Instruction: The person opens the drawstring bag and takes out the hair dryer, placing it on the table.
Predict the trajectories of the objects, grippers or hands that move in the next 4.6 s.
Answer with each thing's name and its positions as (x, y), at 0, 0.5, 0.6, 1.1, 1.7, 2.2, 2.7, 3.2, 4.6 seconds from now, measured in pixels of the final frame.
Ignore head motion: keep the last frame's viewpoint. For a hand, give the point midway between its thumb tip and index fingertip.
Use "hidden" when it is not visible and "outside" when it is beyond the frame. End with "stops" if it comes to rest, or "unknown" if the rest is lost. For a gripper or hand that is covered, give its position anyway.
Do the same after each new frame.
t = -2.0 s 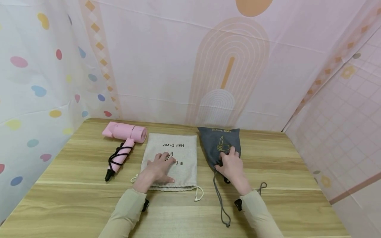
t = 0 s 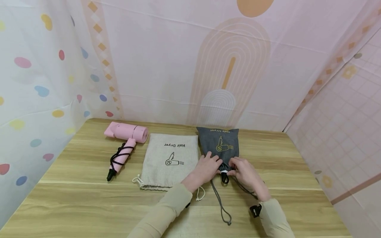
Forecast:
left hand: (212, 166) (213, 167) (212, 167) (211, 163) (207, 162) (204, 160) (200, 160) (200, 160) (204, 164)
right hand: (219, 170) (220, 170) (220, 169) (224, 167) (227, 167) (231, 166) (237, 167) (240, 168) (223, 169)

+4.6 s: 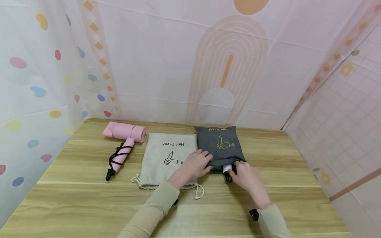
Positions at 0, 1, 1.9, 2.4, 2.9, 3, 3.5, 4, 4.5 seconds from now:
dark gray drawstring bag: (220, 147) (224, 151) (231, 158) (231, 160) (231, 161) (231, 161) (234, 161) stops
white hair dryer with black cord: (227, 168) hidden hidden (258, 166) (261, 166) (261, 166) hidden hidden hidden
left hand: (203, 163) (204, 164) (196, 155) (194, 157) (192, 158) (192, 158) (202, 162) (201, 163) (201, 165)
right hand: (222, 168) (231, 164) (244, 164) (246, 165) (249, 164) stops

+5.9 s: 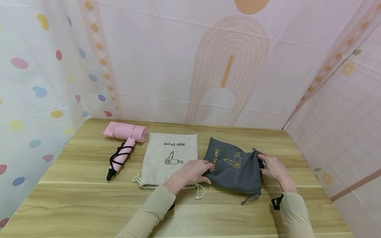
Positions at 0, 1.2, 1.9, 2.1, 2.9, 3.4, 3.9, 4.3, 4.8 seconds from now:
dark gray drawstring bag: (233, 167) (234, 179) (235, 180) (234, 177) stops
left hand: (202, 176) (207, 156) (202, 156) (199, 155) (210, 171) (219, 200) (216, 195) (214, 194) (212, 193)

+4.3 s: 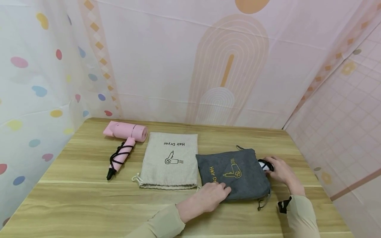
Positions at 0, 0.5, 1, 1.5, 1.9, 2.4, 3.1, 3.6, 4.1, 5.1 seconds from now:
left hand: (214, 193) (212, 193) (213, 195) (210, 162) (208, 155) (205, 156) (203, 154) stops
right hand: (254, 164) (256, 164) (258, 164) (257, 163) (258, 163) (258, 163) (264, 165) (266, 165) (263, 165) (271, 167)

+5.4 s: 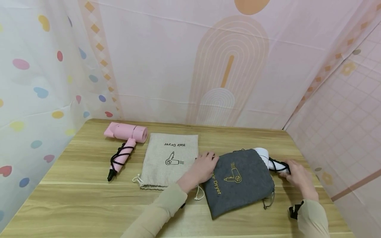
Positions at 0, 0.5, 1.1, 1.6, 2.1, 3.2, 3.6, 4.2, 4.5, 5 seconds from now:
dark gray drawstring bag: (238, 182) (236, 183) (236, 183) (235, 179) (235, 174) (236, 172) (237, 168) (236, 166) (233, 163) (232, 162)
white hair dryer with black cord: (267, 161) (266, 161) (271, 158) (275, 155) (279, 154) (272, 148) (271, 146) (269, 142) stops
left hand: (208, 162) (218, 190) (219, 190) (222, 192) (218, 189) (224, 184) (219, 173) (223, 177) (217, 173) (214, 171)
right hand: (272, 168) (271, 168) (279, 168) (282, 170) (286, 173) (277, 170) (276, 168) (269, 165) (269, 164) (271, 162)

